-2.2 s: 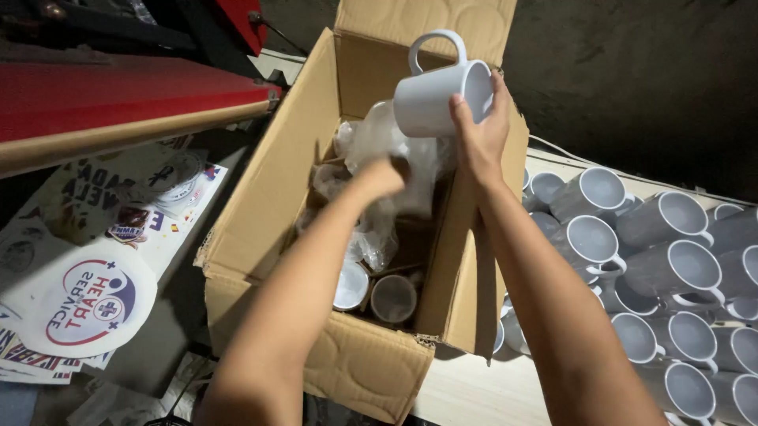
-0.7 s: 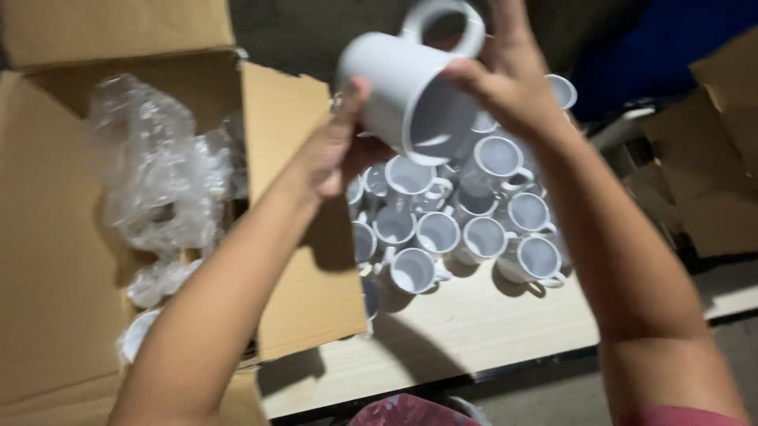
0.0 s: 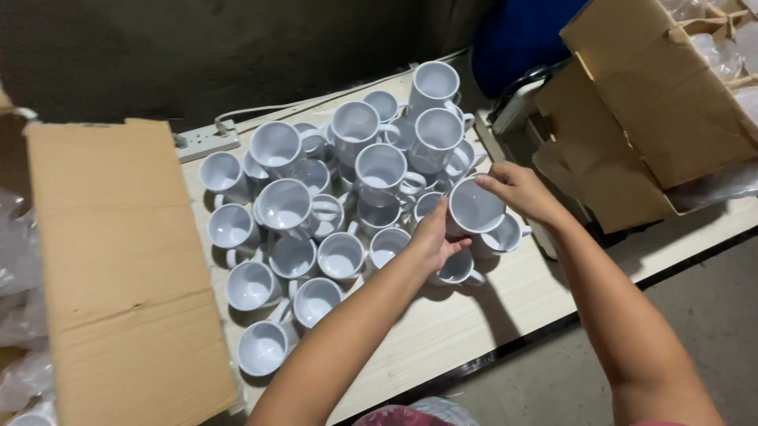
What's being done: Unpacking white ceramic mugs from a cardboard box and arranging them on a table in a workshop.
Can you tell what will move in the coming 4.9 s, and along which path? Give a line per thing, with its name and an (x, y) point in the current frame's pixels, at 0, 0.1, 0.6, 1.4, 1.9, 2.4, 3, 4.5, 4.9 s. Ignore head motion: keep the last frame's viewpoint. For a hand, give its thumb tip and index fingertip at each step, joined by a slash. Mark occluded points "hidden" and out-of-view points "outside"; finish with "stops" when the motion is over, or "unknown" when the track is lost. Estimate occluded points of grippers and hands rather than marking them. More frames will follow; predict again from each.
white ceramic mug: (474, 208) (476, 206) (471, 205) (439, 215) stops
clear plastic bag: hidden hidden hidden hidden hidden hidden hidden (61, 398) (8, 373)
left hand: (442, 197)/(458, 204) (445, 197)/(463, 206) (442, 194)/(455, 207) (420, 163)/(431, 163) (97, 212)/(114, 231) (149, 250)/(159, 244) (90, 328)/(99, 317) (82, 375)/(79, 368) (30, 331)/(29, 325)
right hand: (477, 181)/(486, 189) (478, 181)/(490, 192) (476, 179)/(489, 194) (433, 136)/(447, 132) (115, 238)/(137, 219) (80, 320)/(69, 297) (125, 314)/(106, 297) (100, 308)/(89, 288) (46, 312)/(30, 300)

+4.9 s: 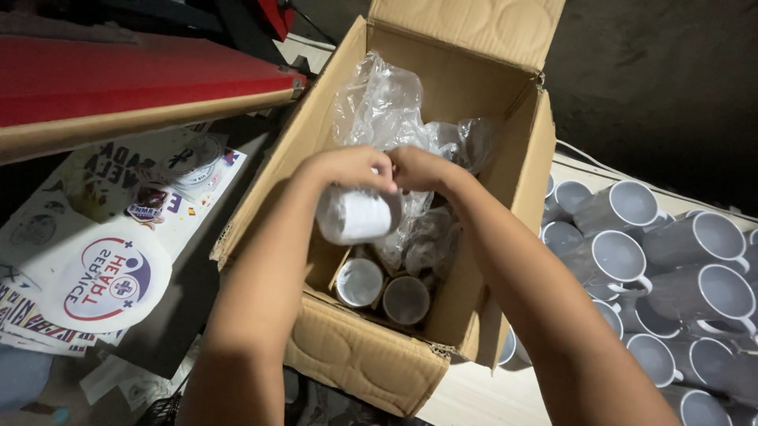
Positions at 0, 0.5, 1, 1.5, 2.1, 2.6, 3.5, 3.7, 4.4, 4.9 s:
white ceramic mug: (359, 215) (423, 93) (429, 103) (382, 84) (392, 100) (396, 101) (465, 110) (531, 127) (651, 173) (579, 181)
clear plastic bag: (355, 213) (428, 87) (432, 102) (396, 77) (392, 105) (378, 105) (426, 160) (465, 175) (565, 196) (519, 208)
left hand: (389, 198)/(383, 192) (364, 68)/(367, 74) (415, 121)/(382, 81) (324, 86)/(366, 77) (363, 91)/(360, 81) (342, 84)/(348, 83) (413, 95)/(439, 88) (483, 117)/(490, 101) (590, 156)/(585, 158) (550, 183)/(550, 170)
right hand: (387, 189)/(380, 174) (463, 85)/(455, 74) (459, 89)/(459, 84) (436, 115)/(428, 113) (427, 93)/(429, 87) (435, 91)/(422, 101) (473, 123)/(505, 72) (530, 152)/(563, 72) (633, 193)/(696, 141) (560, 198)/(599, 154)

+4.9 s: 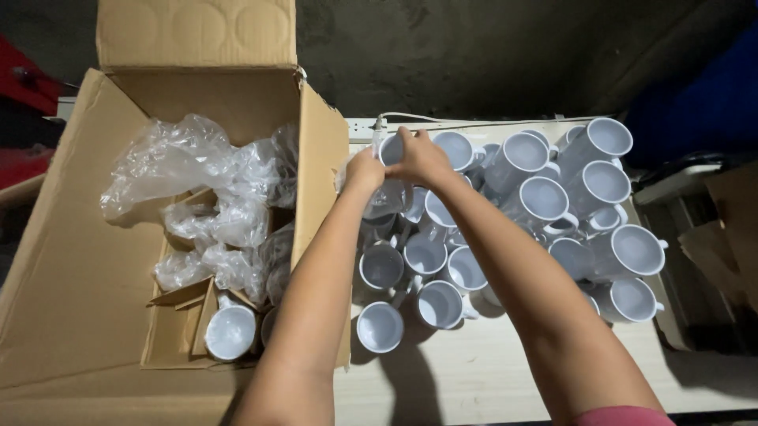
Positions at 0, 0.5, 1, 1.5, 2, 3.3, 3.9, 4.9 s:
white ceramic mug: (394, 156) (387, 161) (386, 163) (380, 175) stops
white ceramic mug: (231, 331) (231, 331) (231, 331) (231, 331) (231, 331) (231, 331) (212, 347) (169, 276)
clear plastic bag: (377, 193) (378, 200) (385, 199) (376, 139) (170, 226) (191, 186) (191, 186) hidden
clear plastic bag: hidden hidden hidden hidden (223, 345) (223, 345) (219, 344) (186, 279)
left hand: (383, 163)/(380, 151) (380, 166)/(380, 158) (378, 165)/(380, 149) (359, 88)/(361, 82) (134, 223)/(143, 204) (239, 312)/(245, 305) (218, 316)/(247, 283) (171, 258)/(170, 247)
right hand: (385, 177)/(404, 124) (384, 179)/(398, 133) (388, 178)/(401, 132) (358, 130)/(352, 101) (160, 242)/(152, 209) (205, 260)/(203, 236) (207, 255)/(207, 231) (195, 219)/(212, 213)

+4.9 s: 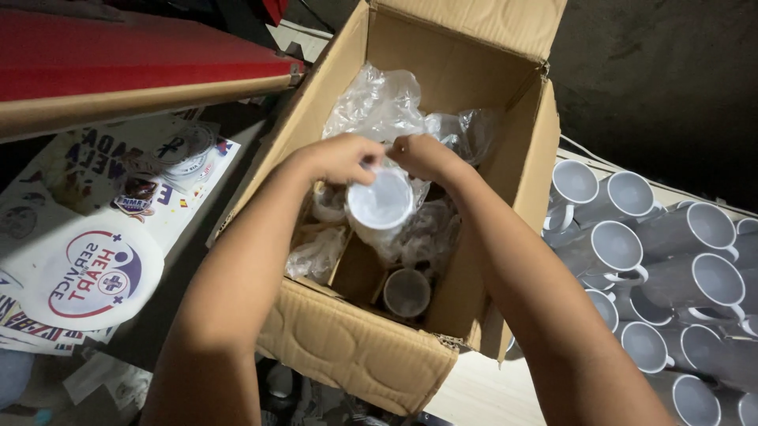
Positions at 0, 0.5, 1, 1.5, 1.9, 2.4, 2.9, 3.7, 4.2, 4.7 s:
white ceramic mug: (380, 199) (387, 133) (396, 96) (375, 80) (371, 86) (389, 138) (391, 157) (385, 142) (383, 126) (407, 104)
clear plastic bag: (380, 207) (384, 124) (386, 86) (377, 89) (369, 90) (390, 116) (384, 147) (396, 122) (381, 102) (384, 102)
left hand: (369, 183)/(369, 173) (376, 107)/(373, 102) (398, 111)/(338, 79) (341, 79)/(353, 70) (339, 79)/(349, 73) (364, 121)/(388, 111) (374, 130)/(389, 137) (355, 114)/(386, 115) (367, 95)/(365, 92) (352, 116)/(351, 76)
right hand: (387, 157)/(394, 158) (395, 130)/(396, 120) (427, 88)/(418, 89) (420, 94)/(412, 96) (402, 104)/(415, 55) (425, 86)/(415, 98) (420, 95)/(410, 87) (455, 77)/(447, 95) (411, 105)/(406, 96) (438, 96)/(452, 73)

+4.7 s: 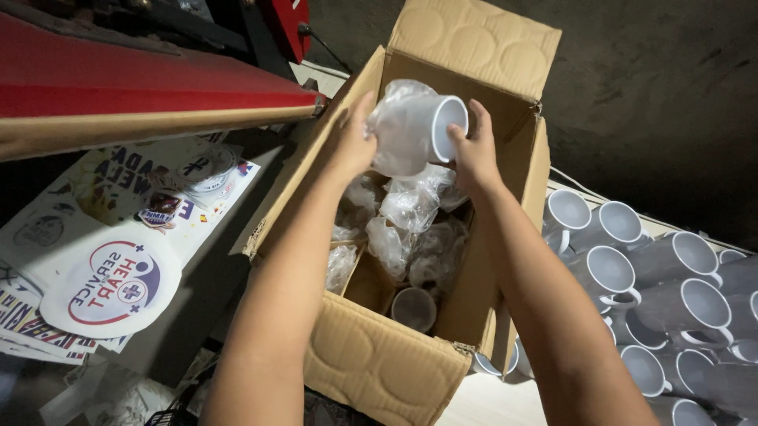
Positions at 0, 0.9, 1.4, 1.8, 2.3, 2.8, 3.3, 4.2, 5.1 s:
white ceramic mug: (424, 129) (431, 117) (466, 100) (490, 91) (493, 92) (477, 95) (465, 96) (426, 89) (720, 352)
clear plastic bag: (403, 127) (371, 117) (393, 119) (394, 108) (413, 227) (374, 282) (370, 278) (340, 252) (340, 252)
left hand: (372, 138)/(374, 103) (337, 96)/(346, 88) (352, 110)/(369, 121) (340, 95)/(352, 93) (405, 207)/(399, 208) (372, 267)/(370, 259) (384, 298)/(371, 284) (413, 146)/(385, 89) (701, 396)/(690, 312)
right hand: (451, 125)/(464, 106) (451, 127)/(447, 116) (467, 112)/(446, 114) (490, 109)/(482, 107) (491, 112)/(499, 108) (485, 111)/(494, 105) (481, 113)/(483, 110) (465, 114)/(470, 105) outside/(746, 363)

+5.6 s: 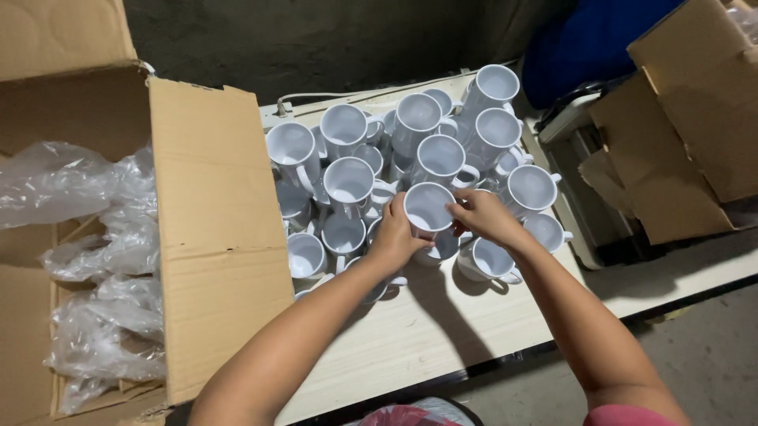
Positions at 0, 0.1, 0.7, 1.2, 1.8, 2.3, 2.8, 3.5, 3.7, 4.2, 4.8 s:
white ceramic mug: (429, 211) (428, 211) (427, 214) (408, 219) stops
white ceramic mug: (207, 339) (207, 339) (207, 339) (207, 339) (207, 339) (207, 339) (201, 326) (23, 265) outside outside outside
clear plastic bag: hidden hidden hidden hidden (218, 336) (218, 336) (220, 322) (82, 253) (39, 247) (10, 172) outside
left hand: (433, 246)/(405, 194) (432, 246)/(404, 193) (428, 245)/(400, 193) (297, 196)/(292, 181) (170, 248)/(167, 235) (241, 257)/(238, 236) (221, 280)/(230, 258) (51, 244)/(45, 240) (5, 207)/outside outside/(25, 177) outside
right hand: (447, 206)/(448, 208) (446, 207)/(447, 210) (443, 208)/(448, 197) (303, 177)/(305, 158) (176, 246)/(181, 242) (165, 254)/(164, 245) (149, 249)/(162, 239) (36, 178)/(87, 199) (57, 134)/(95, 167) (91, 85)/(89, 111) (28, 125)/(30, 134)

